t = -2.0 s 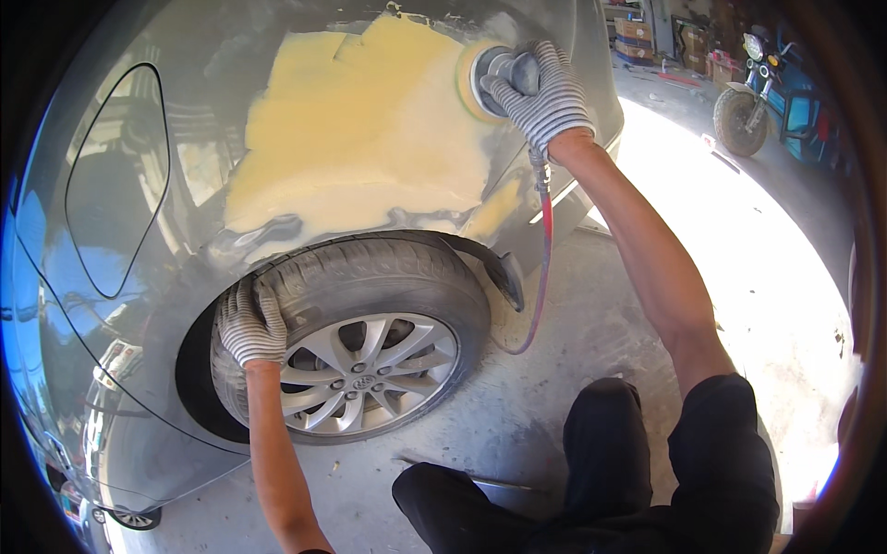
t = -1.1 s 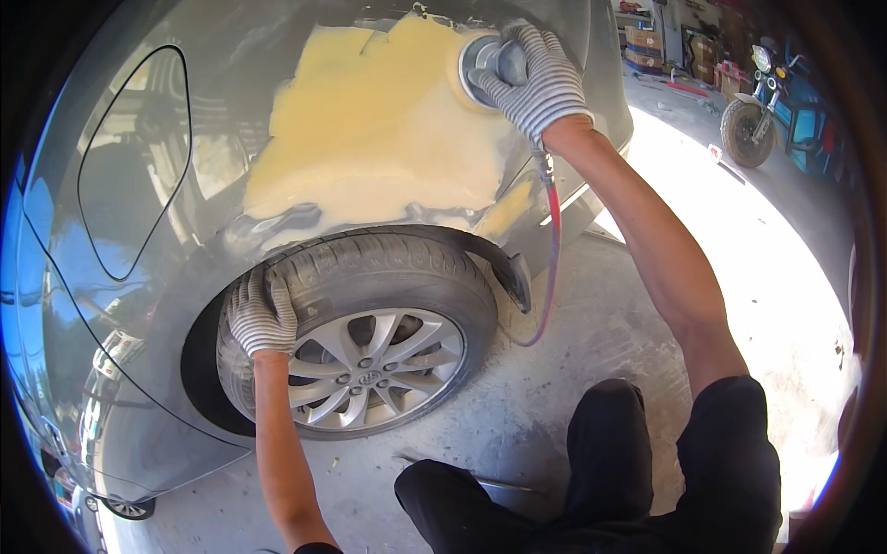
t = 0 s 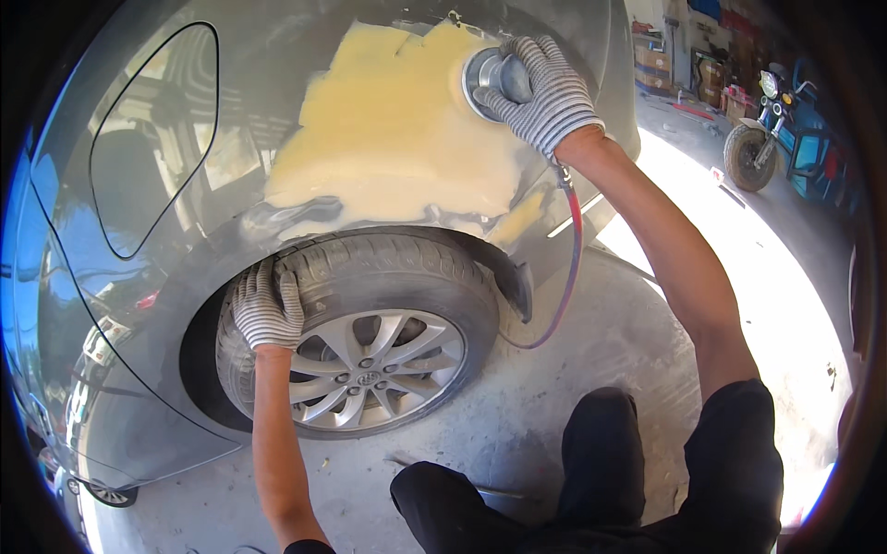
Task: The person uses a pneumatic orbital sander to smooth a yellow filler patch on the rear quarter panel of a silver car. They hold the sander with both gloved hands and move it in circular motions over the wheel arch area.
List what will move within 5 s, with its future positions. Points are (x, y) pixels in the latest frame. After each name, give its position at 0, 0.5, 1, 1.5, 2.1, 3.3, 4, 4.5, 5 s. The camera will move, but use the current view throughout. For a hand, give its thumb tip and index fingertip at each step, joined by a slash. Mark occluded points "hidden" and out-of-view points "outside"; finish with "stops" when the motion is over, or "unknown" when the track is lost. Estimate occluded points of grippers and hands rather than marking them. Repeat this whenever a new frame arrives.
pneumatic orbital sander with red air hose: (496, 82) (498, 65) (480, 58) (474, 50) (473, 57) (440, 65) (384, 45) (388, 46) (354, 69)
left hand: (291, 274)/(267, 256) (261, 296)/(246, 278) (247, 302)/(232, 295) (245, 294)/(237, 298) (242, 288)/(234, 293) (237, 290)/(228, 292) (239, 287)/(231, 289) (239, 284)/(232, 279) (233, 294)/(223, 291)
right hand: (489, 80)/(508, 37) (490, 72)/(512, 30) (477, 67)/(497, 22) (463, 67)/(489, 12) (461, 66)/(482, 21) (429, 79)/(446, 22) (386, 56)/outside (396, 65)/(397, 7) (378, 85)/(352, 46)

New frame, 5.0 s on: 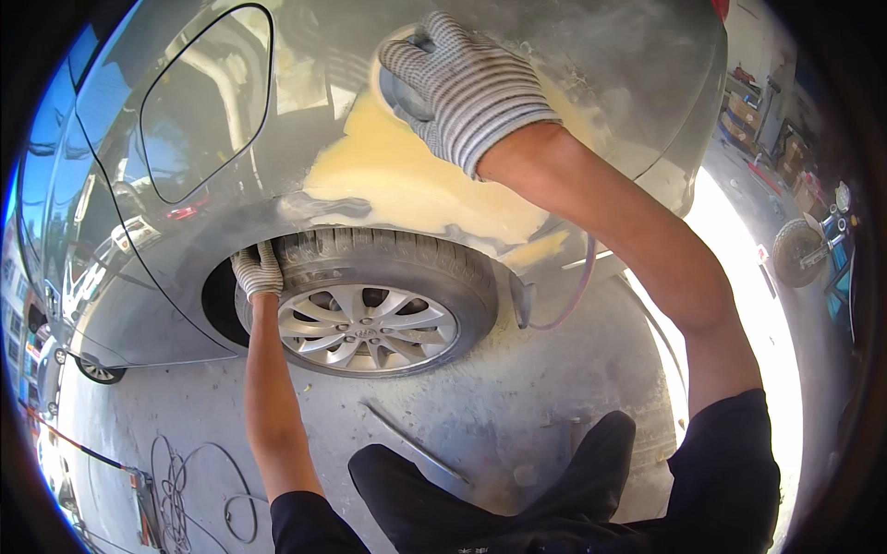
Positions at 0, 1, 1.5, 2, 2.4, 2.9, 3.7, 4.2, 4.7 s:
pneumatic orbital sander with red air hose: (406, 83) (397, 130) (440, 68) (406, 121) (400, 135) (427, 88) (410, 97) (345, 136) (337, 119)
right hand: (427, 104)/(409, 59) (396, 138)/(396, 83) (427, 98)/(447, 38) (410, 135)/(408, 86) (406, 150)/(408, 96) (425, 106)/(439, 50) (400, 124)/(411, 71) (349, 147)/(348, 101) (335, 128)/(332, 87)

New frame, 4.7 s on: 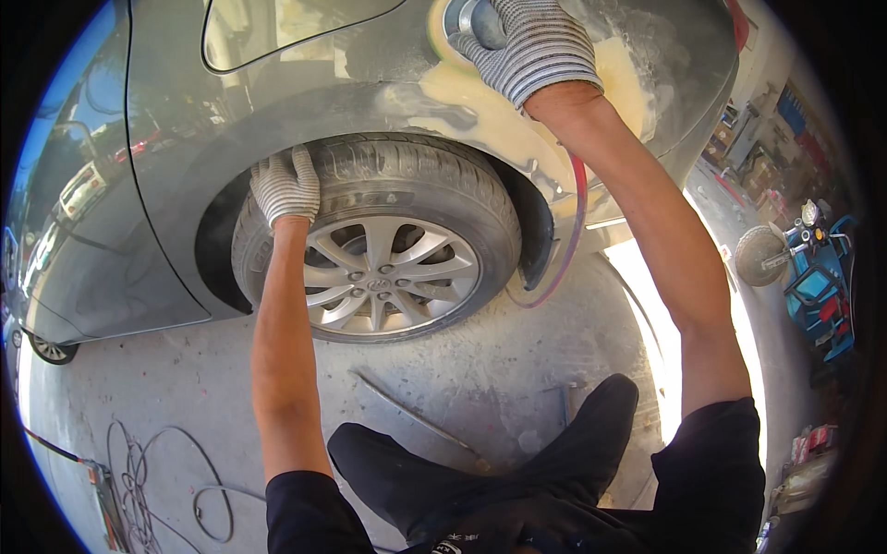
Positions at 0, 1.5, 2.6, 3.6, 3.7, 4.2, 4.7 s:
pneumatic orbital sander with red air hose: (475, 26) (436, 41) (522, 35) (446, 41) (445, 34) (434, 41) (476, 43)
right hand: (470, 33)/outside (445, 58)/(449, 14) (522, 52)/(532, 16) (453, 50)/(452, 13) (450, 44)/(450, 8) (436, 54)/(443, 12) (470, 60)/(482, 17)

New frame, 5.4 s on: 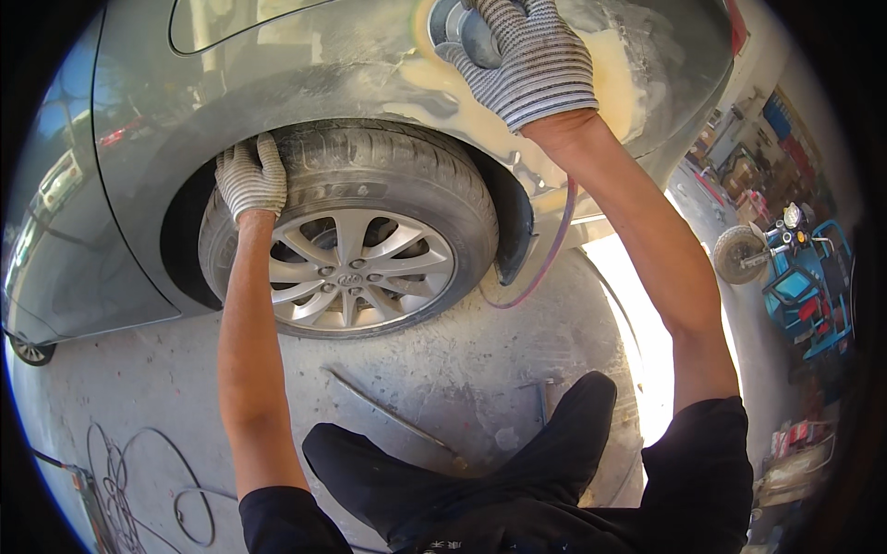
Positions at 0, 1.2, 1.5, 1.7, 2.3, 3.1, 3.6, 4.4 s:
pneumatic orbital sander with red air hose: (464, 30) (505, 56) (501, 55) (531, 73) (497, 57) (442, 26) (528, 71) (550, 63)
right hand: (460, 48)/(475, 5) (498, 73)/(517, 35) (499, 77)/(519, 38) (521, 91)/(543, 53) (492, 81)/(504, 39) (449, 38)/(452, 16) (521, 97)/(535, 59) (532, 81)/(561, 45)

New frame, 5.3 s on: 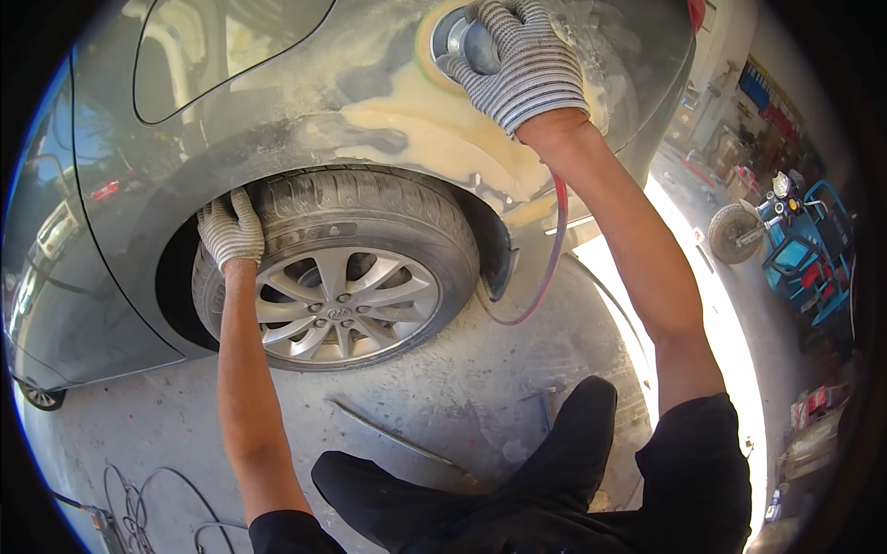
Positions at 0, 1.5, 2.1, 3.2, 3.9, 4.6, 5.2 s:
pneumatic orbital sander with red air hose: (466, 43) (495, 67) (561, 72) (525, 86) (529, 92) (543, 88) (534, 117)
right hand: (448, 67)/(471, 25) (478, 88)/(508, 48) (537, 79)/(573, 55) (522, 93)/(545, 54) (515, 108)/(552, 70) (528, 98)/(563, 69) (526, 125)/(560, 95)

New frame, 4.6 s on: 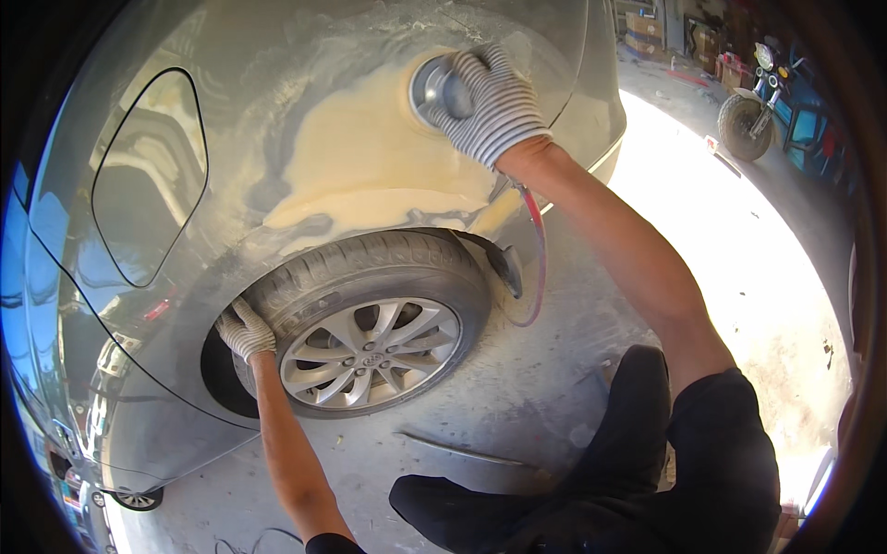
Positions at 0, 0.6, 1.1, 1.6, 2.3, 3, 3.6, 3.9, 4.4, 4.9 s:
pneumatic orbital sander with red air hose: (442, 91) (449, 124) (482, 90) (481, 129) (491, 149) (516, 135) (519, 119) (503, 125) (505, 138) (501, 161)
right hand: (432, 110)/(452, 61) (445, 136)/(464, 88) (465, 106)/(488, 69) (478, 135)/(497, 97) (482, 155)/(510, 124) (508, 140)/(535, 112) (499, 142)/(526, 111) (487, 149)/(513, 114) (491, 159)/(517, 126) (487, 175)/(512, 140)

